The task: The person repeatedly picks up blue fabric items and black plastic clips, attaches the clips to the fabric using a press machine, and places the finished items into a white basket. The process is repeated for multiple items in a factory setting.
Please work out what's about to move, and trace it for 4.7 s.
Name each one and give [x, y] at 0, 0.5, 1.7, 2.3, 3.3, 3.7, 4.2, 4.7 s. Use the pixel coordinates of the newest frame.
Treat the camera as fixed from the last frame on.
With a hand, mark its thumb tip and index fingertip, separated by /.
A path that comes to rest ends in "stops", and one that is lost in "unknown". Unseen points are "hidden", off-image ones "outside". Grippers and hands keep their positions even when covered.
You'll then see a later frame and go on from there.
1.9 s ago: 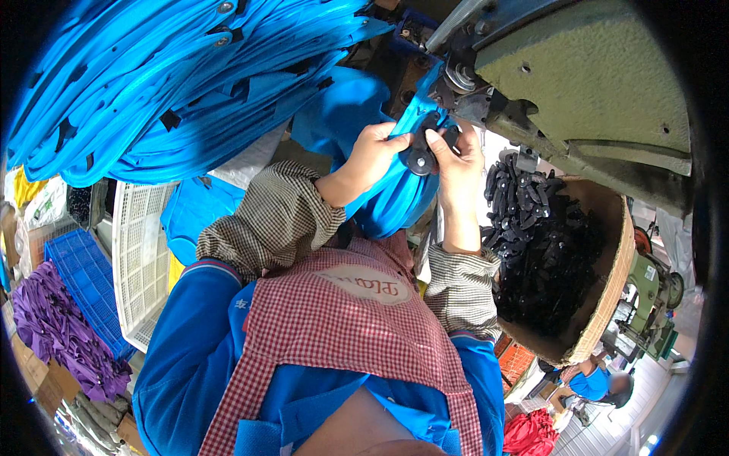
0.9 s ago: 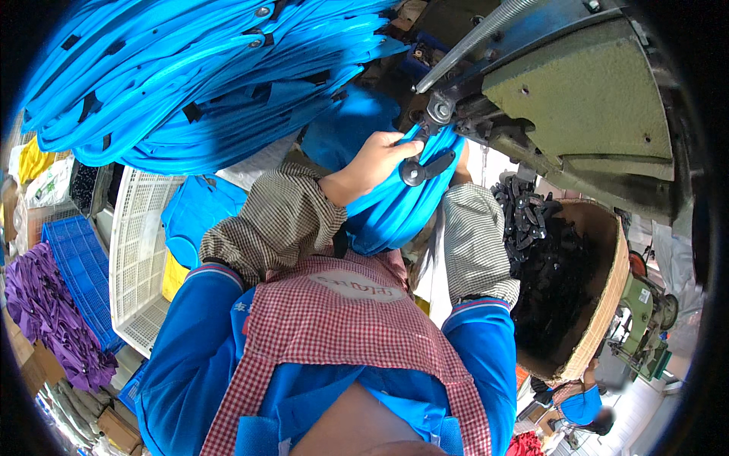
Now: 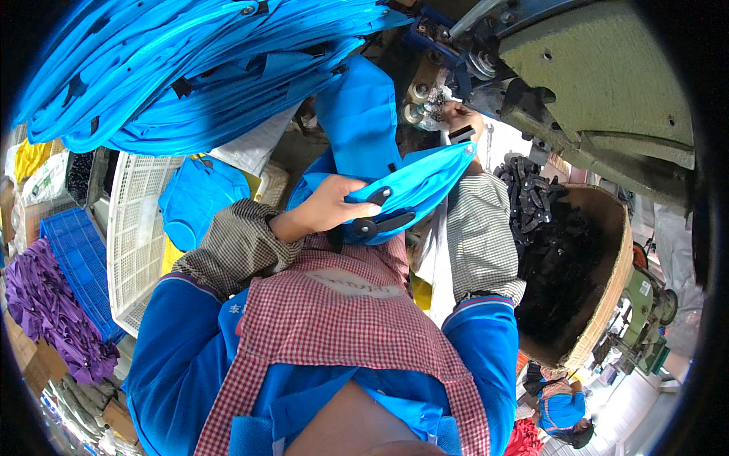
blue fabric canopy: [393, 188] [370, 186] [387, 170] [387, 162] [417, 145] [415, 139] [401, 141] [407, 128]
black plastic hinged clip: [374, 220] [363, 225] [375, 206] [364, 186] [407, 124] [397, 128] [416, 132] [422, 132]
left hand: [376, 212]/[377, 202] [360, 217]/[361, 208] [368, 173]/[377, 164] [389, 140]/[387, 123] [432, 94]/[436, 83] [426, 94]/[423, 91] [424, 83]/[428, 84] [424, 145]/[426, 139]
right hand: [446, 104]/[446, 105] [455, 104]/[454, 111] [404, 190]/[402, 180] [416, 158]/[407, 147] [451, 112]/[446, 103] [442, 112]/[435, 104] [421, 123]/[420, 143] [438, 118]/[429, 140]

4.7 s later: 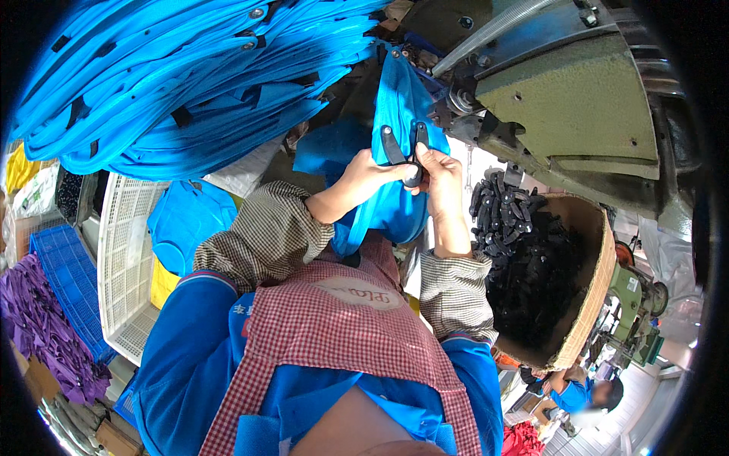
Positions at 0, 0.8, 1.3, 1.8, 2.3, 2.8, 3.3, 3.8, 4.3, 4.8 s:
blue fabric canopy: [393, 154] [398, 162] [357, 170] [342, 192] [317, 211] [316, 242] [374, 228] [393, 220] [385, 160] [383, 178]
black plastic hinged clip: [407, 157] [403, 164] [359, 205] [342, 218] [320, 234] hidden hidden hidden hidden hidden
left hand: [408, 170]/[411, 164] [403, 172]/[405, 161] [366, 211]/[360, 182] [349, 225]/[337, 190] [323, 241]/[322, 212] [228, 296]/[237, 285] [368, 253]/[365, 222] [413, 212]/[419, 183] [410, 127]/[412, 123] [406, 138]/[407, 138]
right hand: [422, 144]/[414, 165] [424, 135]/[429, 133] [423, 123]/[426, 118] [425, 119]/[426, 120] [425, 117]/[422, 112] [399, 201]/[380, 201] [395, 230]/[389, 223] [423, 185]/[417, 177] [424, 105]/[431, 92] [415, 122]/[413, 114]

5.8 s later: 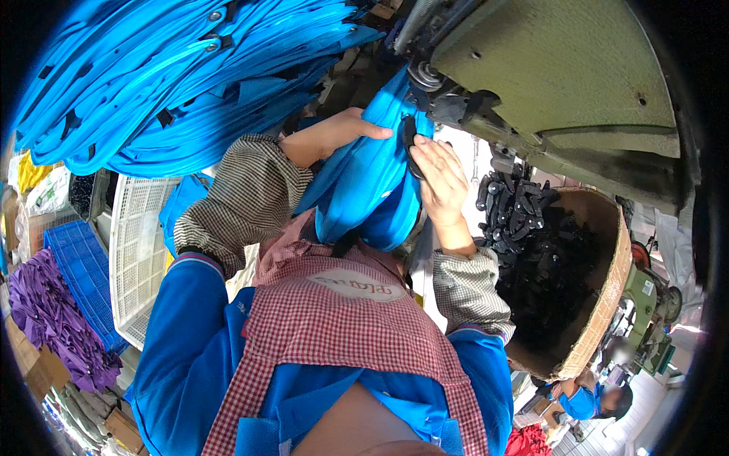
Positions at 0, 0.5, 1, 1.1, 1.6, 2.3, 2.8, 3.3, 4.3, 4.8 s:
blue fabric canopy: [374, 171] [371, 163] [374, 161] [363, 151] [362, 161] [348, 154] [364, 153] [383, 143] [379, 168] [376, 157]
black plastic hinged clip: [412, 150] [412, 157] [410, 163] [380, 180] [376, 194] [356, 179] [371, 168] [391, 157] [392, 155] [387, 151]
left hand: [392, 135]/[395, 133] [383, 130]/[392, 130] [379, 135]/[390, 127] [360, 139]/[375, 127] [359, 173]/[367, 138] [349, 126]/[361, 111] [385, 126]/[388, 105] [403, 114]/[411, 102] [401, 107]/[401, 111] [373, 117]/[373, 109]
right hand: [429, 164]/[424, 150] [443, 151]/[440, 150] [422, 123]/[427, 115] [422, 122]/[427, 113] [418, 110]/[417, 110] [369, 195]/[378, 176] [393, 181]/[391, 182] [417, 154]/[408, 141] [417, 154]/[411, 156] [402, 141]/[397, 161]

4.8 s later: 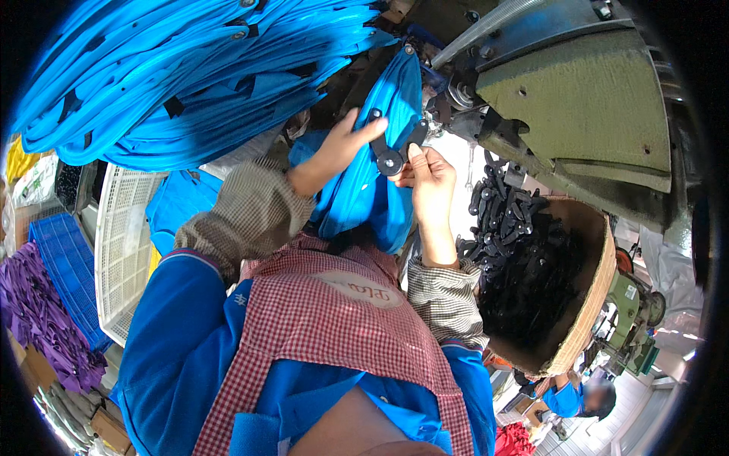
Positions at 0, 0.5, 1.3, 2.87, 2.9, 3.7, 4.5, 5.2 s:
blue fabric canopy: [378, 160] [382, 167] [197, 293] [198, 224] stops
black plastic hinged clip: [393, 155] [387, 150] [181, 327] hidden hidden hidden hidden hidden
small thin yellowish tool: hidden hidden hidden [446, 174] [450, 175] [410, 151] [402, 150] [404, 129]
left hand: [381, 121]/[380, 112] [386, 129]/[388, 126] [189, 312]/[162, 298] [356, 147]/[355, 134] [359, 147]/[356, 133] [375, 147]/[364, 123] [362, 134]/[368, 139] [360, 137]/[366, 142]
right hand: [410, 147]/[404, 165] [434, 130]/[433, 138] [438, 118]/[440, 120] [444, 176]/[443, 176] [448, 179]/[447, 179] [414, 141]/[409, 145] [408, 139]/[399, 144] [410, 129]/[394, 151]

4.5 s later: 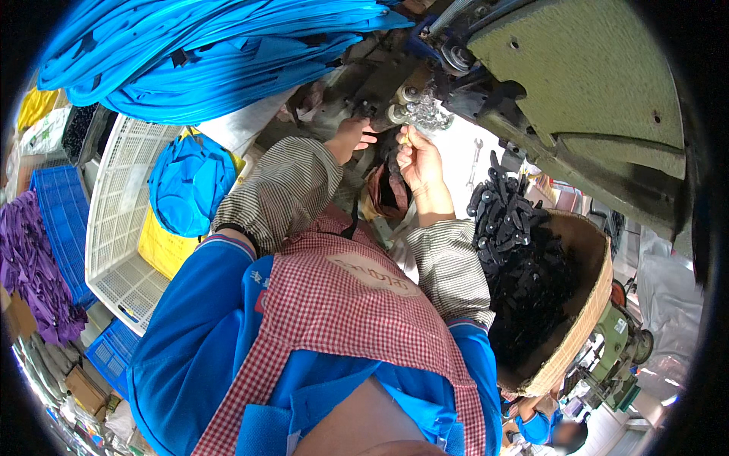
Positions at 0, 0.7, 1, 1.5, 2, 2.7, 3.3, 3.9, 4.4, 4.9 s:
small thin yellowish tool: [406, 137] [410, 116] [408, 144] [403, 147] [398, 137] [392, 134] hidden hidden hidden hidden
left hand: [369, 118]/[374, 125] [367, 122]/[373, 128] [371, 126]/[381, 132] [370, 125]/[378, 135] [368, 121]/[376, 134] [366, 119]/[375, 133] [349, 122]/[361, 120] [307, 134]/[320, 132] [313, 102]/[328, 109] unknown
right hand: [413, 127]/[403, 130] [417, 116]/[397, 137] [420, 139]/[407, 149] [411, 134]/[401, 134] [405, 128]/[398, 133] [410, 124]/[395, 135] [425, 145]/[415, 151] [492, 196]/[498, 189] [495, 202]/[499, 198] [502, 227]/[496, 223]

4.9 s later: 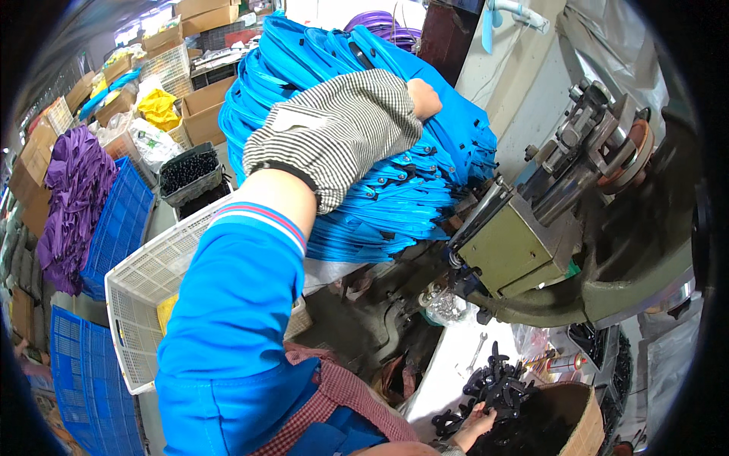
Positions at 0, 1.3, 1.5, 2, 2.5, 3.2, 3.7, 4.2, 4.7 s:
blue fabric canopy: [439, 103] [321, 341] [359, 380] [378, 363] [419, 342] [409, 328] [403, 328] [405, 328] [410, 336]
black plastic hinged clip: hidden [462, 344] [471, 355] [471, 370] [463, 343] [446, 331] [433, 323] [425, 318] [406, 341]
left hand: [419, 117]/[424, 105] [257, 328]/[250, 315] [298, 379]/[295, 365] [353, 351]/[353, 342] [424, 348]/[425, 342] [435, 301]/[435, 306] [424, 309]/[427, 313] [429, 305]/[433, 312] [418, 333]/[414, 336]
right hand: [495, 407]/[490, 404] [470, 343]/[466, 328] [479, 355]/[475, 336] [483, 361]/[474, 355] [444, 332]/[453, 325] [448, 294]/[455, 289] [444, 309]/[453, 303] [470, 316]/[467, 316] [450, 313]/[452, 311]

